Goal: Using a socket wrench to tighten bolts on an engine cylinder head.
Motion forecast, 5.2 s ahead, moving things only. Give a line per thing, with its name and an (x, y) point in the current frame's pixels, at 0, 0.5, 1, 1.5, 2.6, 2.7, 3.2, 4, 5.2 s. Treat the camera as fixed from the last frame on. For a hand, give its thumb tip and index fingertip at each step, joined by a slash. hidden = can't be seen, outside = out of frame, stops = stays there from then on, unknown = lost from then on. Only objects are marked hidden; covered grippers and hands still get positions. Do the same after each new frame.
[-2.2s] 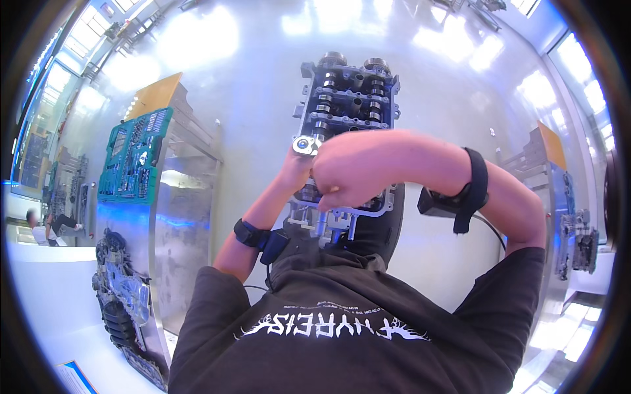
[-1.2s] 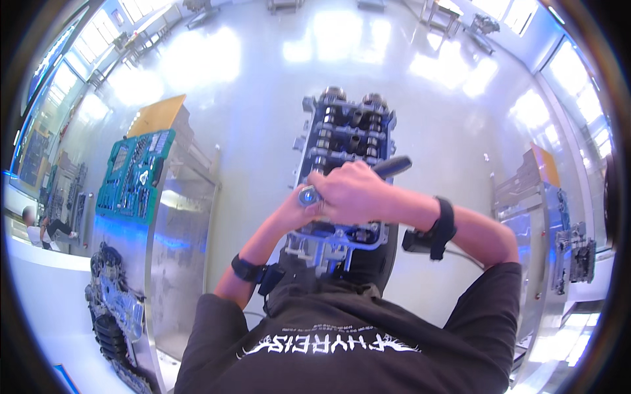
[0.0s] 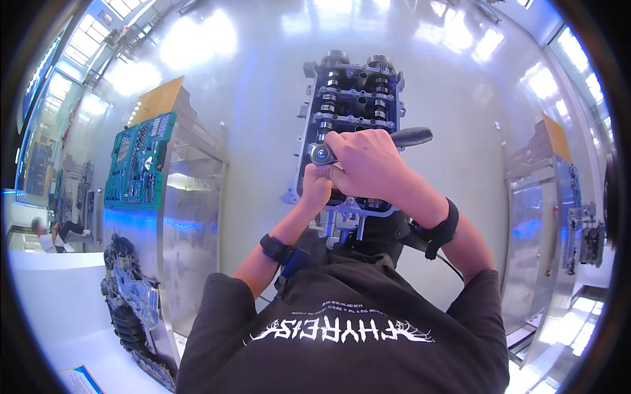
chrome ratchet socket wrench with black handle: (373, 145) (421, 163) (421, 167) (414, 154) (424, 188) (423, 193) (357, 238) (423, 184) (323, 169)
left hand: (331, 171)/(343, 164) (383, 170)/(391, 165) (385, 178)/(389, 173) (393, 187)/(389, 189) (394, 166)/(390, 182) (393, 162)/(389, 178) (380, 161)/(372, 186) (368, 162)/(358, 190) (401, 194)/(380, 199)
right hand: (328, 165)/(344, 148) (366, 173)/(389, 163) (384, 184)/(393, 166) (400, 186)/(387, 168) (425, 212)/(434, 195) (427, 222)/(434, 202) (350, 265)/(343, 257) (443, 188)/(450, 161) (291, 162)/(296, 153)

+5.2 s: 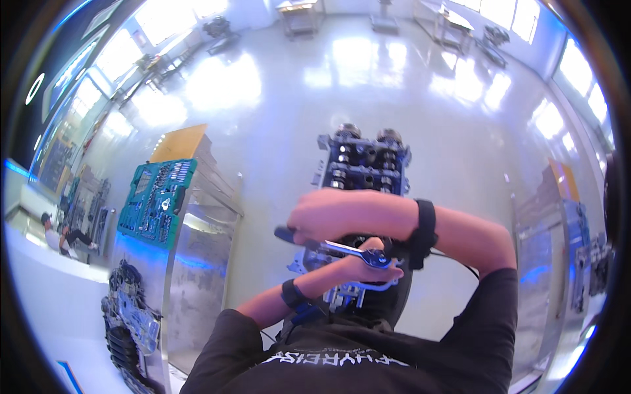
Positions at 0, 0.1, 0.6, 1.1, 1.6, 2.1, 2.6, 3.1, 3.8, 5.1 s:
chrome ratchet socket wrench with black handle: (330, 245) (330, 257) (397, 288) (366, 211) (341, 266) (407, 271) (367, 215) (366, 289) (390, 206) (406, 216)
left hand: (401, 270)/(381, 273) (403, 269)/(382, 272) (392, 252)/(372, 259) (407, 253)/(384, 261) (408, 238)/(397, 247) (398, 229)/(381, 246) (415, 249)/(400, 250) (410, 242)/(401, 248) (410, 251)/(397, 257) (404, 244)/(397, 251)
right hand: (303, 237)/(308, 229) (313, 261)/(314, 252) (406, 296)/(400, 292) (388, 211)/(382, 211) (375, 280)/(370, 267) (408, 281)/(418, 271) (394, 224)/(397, 218) (387, 288)/(396, 279) (407, 230)/(414, 226) (418, 241)/(426, 238)

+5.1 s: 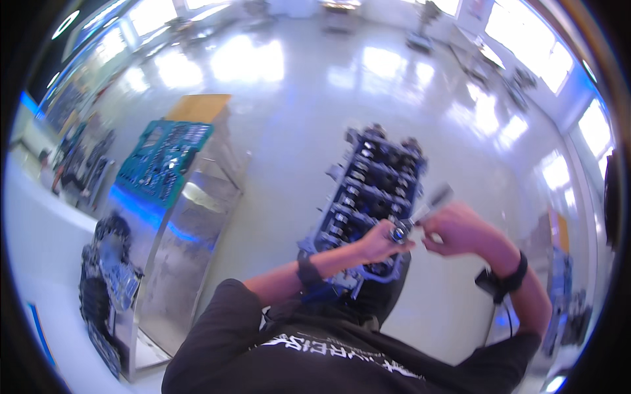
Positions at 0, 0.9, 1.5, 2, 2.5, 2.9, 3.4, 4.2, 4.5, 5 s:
chrome ratchet socket wrench with black handle: (422, 214) (382, 198) (356, 209) (347, 220) (346, 237) (345, 238) (364, 274) (350, 236) (408, 275) (374, 204)
left hand: (415, 239)/(407, 245) (413, 243)/(416, 226) (404, 237)/(407, 223) (406, 236)/(410, 229) (409, 247)/(413, 245) (410, 249)/(413, 241) (405, 251)/(411, 245) (413, 241)/(416, 234) unknown
right hand: (431, 236)/(437, 236) (401, 236)/(416, 225) (397, 234)/(402, 223) (403, 238)/(402, 227) (400, 247)/(396, 233) (399, 246)/(388, 228) (405, 249)/(396, 243) (405, 241)/(394, 230) (407, 243)/(392, 241) (393, 240)/(394, 213)

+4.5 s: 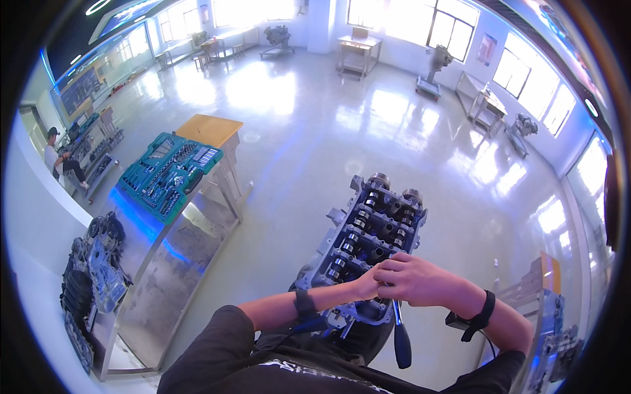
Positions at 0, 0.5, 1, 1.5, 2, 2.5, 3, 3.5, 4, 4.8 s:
chrome ratchet socket wrench with black handle: (397, 318) (370, 251) (416, 264) (390, 309) (424, 278) (420, 299) (415, 311) (418, 312) (388, 319) (400, 318)
right hand: (399, 289)/(385, 287) (386, 285)/(389, 260) (397, 269)/(416, 270) (387, 322)/(399, 313) (436, 282)/(443, 267) (431, 305)/(437, 291) (421, 314)/(428, 303) (425, 331)/(431, 310) (387, 369)/(395, 345) (450, 331)/(425, 339)

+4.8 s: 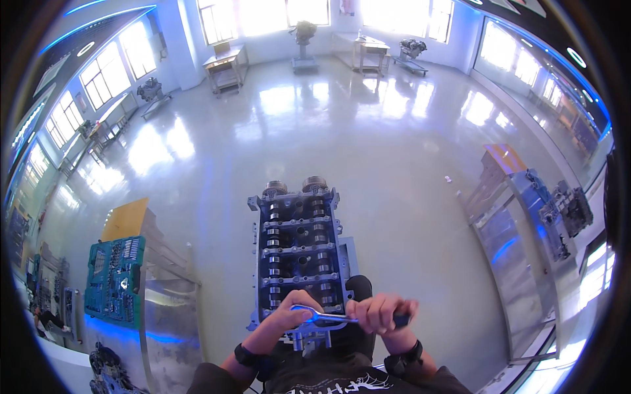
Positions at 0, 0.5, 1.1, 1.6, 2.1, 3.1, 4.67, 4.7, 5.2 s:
chrome ratchet socket wrench with black handle: (351, 319) (340, 268) (310, 261) (338, 316) (312, 319) (341, 254) (364, 296) (366, 293) (340, 264)
left hand: (314, 313)/(322, 311) (322, 298)/(314, 306) (328, 294)/(312, 308) (319, 285)/(310, 304) (310, 274)/(303, 294) (329, 283)/(322, 269) (344, 308)/(349, 296) (347, 307)/(352, 295) (339, 286)/(344, 284)
right hand: (409, 310)/(390, 325) (365, 215)/(353, 221) (326, 206)/(326, 222) (347, 349)/(352, 343) (311, 358)/(324, 349) (363, 215)/(360, 223) (409, 274)/(400, 284) (411, 265)/(403, 277) (342, 212)/(344, 222)

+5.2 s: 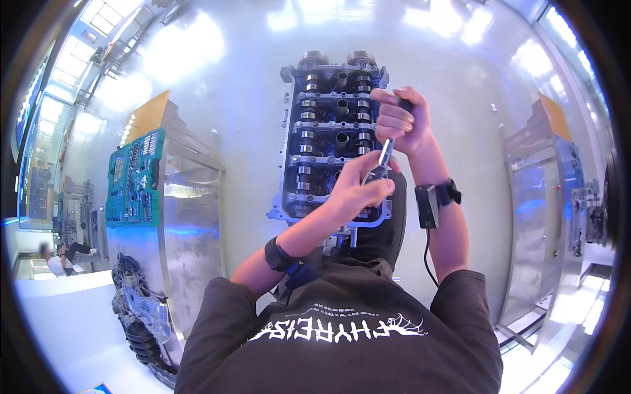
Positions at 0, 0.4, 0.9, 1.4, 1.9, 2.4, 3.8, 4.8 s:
chrome ratchet socket wrench with black handle: (388, 145) (398, 157) (408, 168) (407, 175) (368, 152) (384, 145) (371, 136) (388, 147)
left hand: (385, 172)/(389, 172) (376, 181)/(364, 196) (373, 175)/(366, 198) (385, 203)/(369, 220) (383, 202)/(364, 215) (386, 191)/(367, 202) (370, 154)/(383, 167) (379, 189)/(368, 192)
right hand: (397, 84)/(398, 96) (432, 104)/(431, 120) (449, 129)/(446, 146) (441, 120)/(441, 140) (353, 86)/(364, 103) (392, 83)/(399, 103) (374, 71)/(375, 89) (412, 82)/(410, 104)

